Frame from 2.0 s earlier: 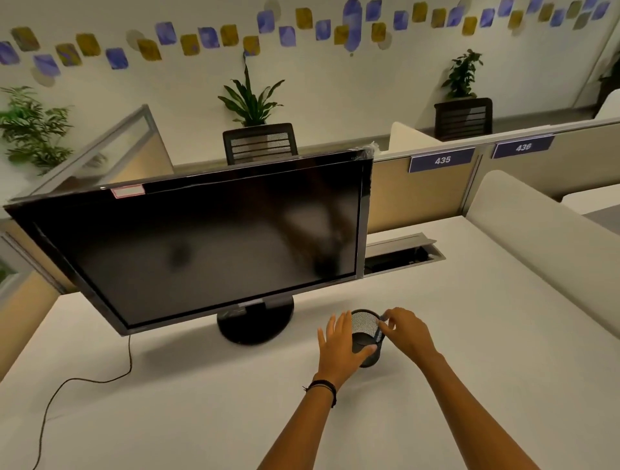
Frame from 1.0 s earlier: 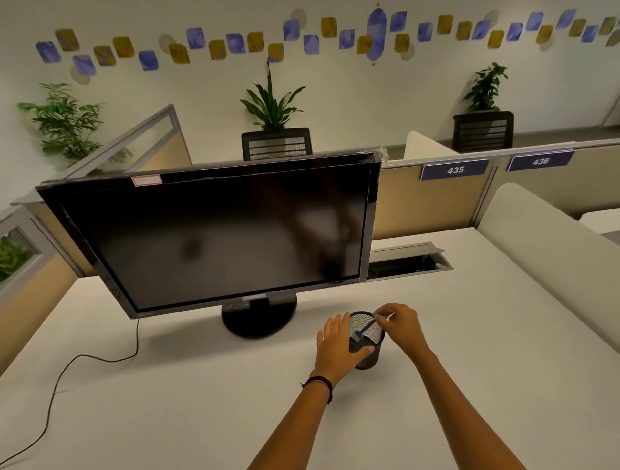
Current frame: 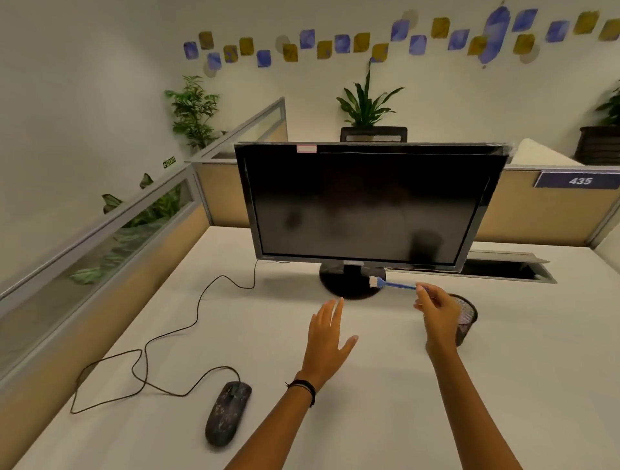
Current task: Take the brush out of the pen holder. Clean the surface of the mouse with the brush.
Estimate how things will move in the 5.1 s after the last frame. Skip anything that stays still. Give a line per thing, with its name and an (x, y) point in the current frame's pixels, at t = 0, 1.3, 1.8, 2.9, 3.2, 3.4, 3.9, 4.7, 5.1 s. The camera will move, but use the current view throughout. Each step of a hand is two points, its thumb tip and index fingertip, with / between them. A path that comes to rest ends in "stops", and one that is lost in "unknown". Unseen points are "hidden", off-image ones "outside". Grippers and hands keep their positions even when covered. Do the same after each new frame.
small blue brush: (394, 285) (287, 368) (285, 377) (231, 423) outside outside outside outside outside
dark wired computer mouse: (228, 414) (228, 414) (227, 412) outside outside outside outside outside outside
left hand: (360, 331)/(342, 298) (242, 437)/(206, 413) (243, 428)/(209, 413) outside outside outside outside outside outside
right hand: (421, 286)/(421, 283) (311, 371)/(309, 368) (310, 379)/(309, 374) (265, 414)/(261, 408) (224, 444)/(215, 446) (199, 461)/outside outside outside outside

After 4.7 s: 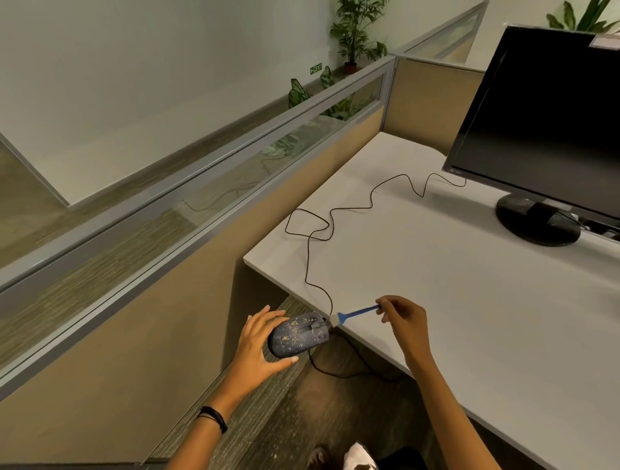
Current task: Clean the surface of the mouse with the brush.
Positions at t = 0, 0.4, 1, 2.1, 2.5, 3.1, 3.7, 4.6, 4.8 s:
small blue brush: (356, 313) (351, 317) (350, 321) (347, 324) (347, 318) (349, 311) (337, 320) (332, 317) (344, 316)
right hand: (381, 299)/(374, 299) (376, 301)/(369, 300) (374, 304)/(368, 303) (372, 310)/(366, 311) (373, 304)/(368, 305) (377, 301)/(373, 301) (364, 308)/(360, 311) (358, 304)/(355, 305) (370, 305)/(367, 305)

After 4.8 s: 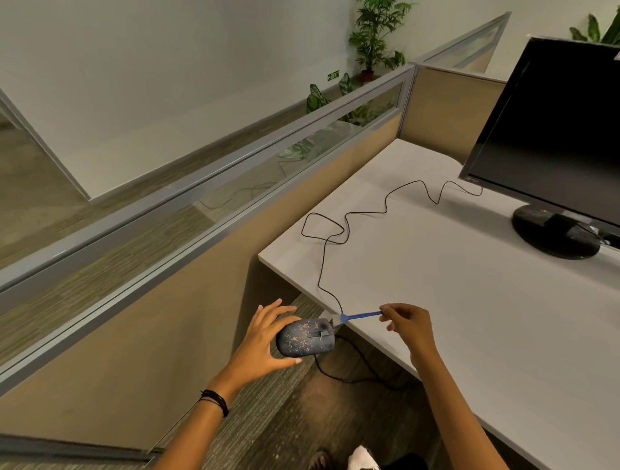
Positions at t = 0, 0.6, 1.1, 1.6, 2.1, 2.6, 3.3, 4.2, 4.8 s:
small blue brush: (356, 316) (350, 312) (348, 311) (344, 311) (347, 312) (350, 310) (336, 312) (338, 312) (342, 329)
dark wired computer mouse: (305, 337) (300, 337) (299, 339) (297, 338) (296, 337) (296, 334) (297, 327) (297, 322) (299, 319)
left hand: (306, 355)/(301, 314) (300, 356)/(295, 313) (299, 357)/(294, 316) (298, 357)/(293, 315) (297, 354)/(292, 313) (297, 351)/(292, 311) (296, 346)/(291, 305) (296, 342)/(290, 302) (299, 339)/(293, 300)
right hand: (383, 306)/(380, 306) (378, 303)/(375, 303) (376, 304)/(372, 302) (371, 300)/(367, 299) (373, 300)/(370, 300) (375, 299)/(371, 298) (364, 308)/(358, 305) (366, 312)/(360, 312) (366, 316)/(359, 318)

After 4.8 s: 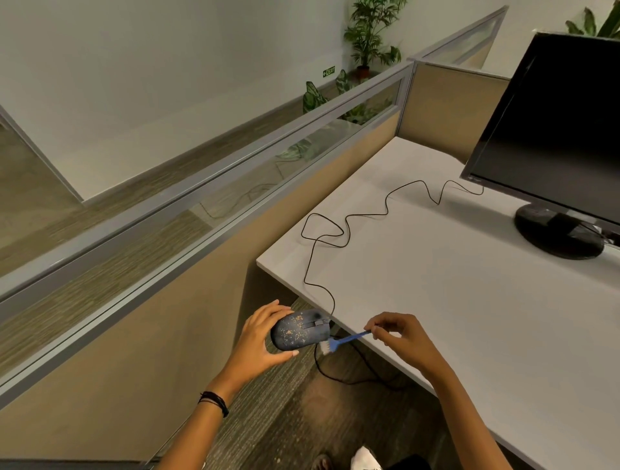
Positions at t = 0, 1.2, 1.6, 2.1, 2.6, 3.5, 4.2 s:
small blue brush: (346, 339) (325, 305) (333, 301) (330, 304) (328, 309) (336, 306) (325, 307)
right hand: (370, 326)/(363, 328) (354, 300)/(346, 298) (361, 291)/(352, 293) (357, 293)/(347, 295) (356, 297)/(345, 301) (363, 293)/(353, 297) (353, 295)/(343, 299)

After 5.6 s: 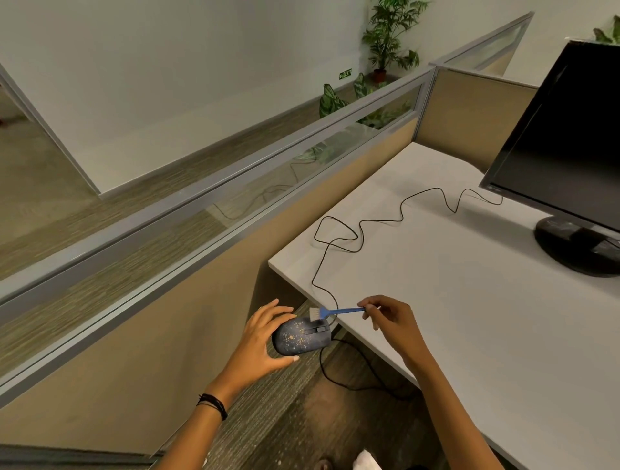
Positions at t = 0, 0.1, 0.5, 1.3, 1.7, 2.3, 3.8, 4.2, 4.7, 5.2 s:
small blue brush: (338, 311) (340, 317) (326, 312) (338, 318) (332, 320) (350, 316) (355, 319) (352, 321) (357, 316) (354, 306)
dark wired computer mouse: (302, 335) (302, 335) (308, 334) (310, 342) (314, 341) (318, 345) (314, 343) stops
left hand: (302, 353)/(295, 312) (303, 353)/(296, 312) (308, 353)/(301, 311) (311, 359)/(304, 317) (313, 360)/(307, 317) (318, 364)/(312, 320) (315, 362)/(306, 318) stops
right hand: (367, 304)/(357, 305) (369, 306)/(358, 308) (356, 303)/(346, 305) (365, 305)/(356, 306) (359, 306)/(349, 307) (379, 306)/(367, 306) (386, 313)/(375, 315) (382, 311)/(371, 314) (385, 308)/(374, 310) (382, 306)/(373, 304)

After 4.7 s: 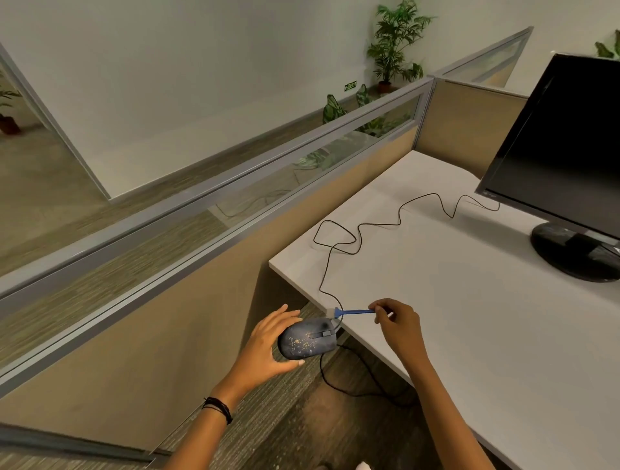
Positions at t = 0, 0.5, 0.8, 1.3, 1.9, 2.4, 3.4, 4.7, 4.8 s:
small blue brush: (352, 312) (348, 302) (323, 320) (315, 318) (315, 325) (319, 323) (322, 320) (331, 318) (330, 316)
dark wired computer mouse: (307, 338) (308, 337) (309, 336) (310, 336) (306, 335) (303, 333) (300, 329) stops
left hand: (308, 359)/(302, 314) (308, 358)/(302, 314) (309, 354)/(304, 312) (310, 354)/(305, 313) (307, 354)/(302, 313) (304, 352)/(297, 312) (301, 347)/(295, 307) stops
right hand: (378, 306)/(368, 307) (375, 302)/(366, 300) (350, 321)/(343, 315) (338, 334)/(332, 320) (340, 338)/(330, 323) (347, 332)/(337, 316) (351, 323)/(341, 317) (357, 319)/(349, 314) (358, 324)/(349, 316)

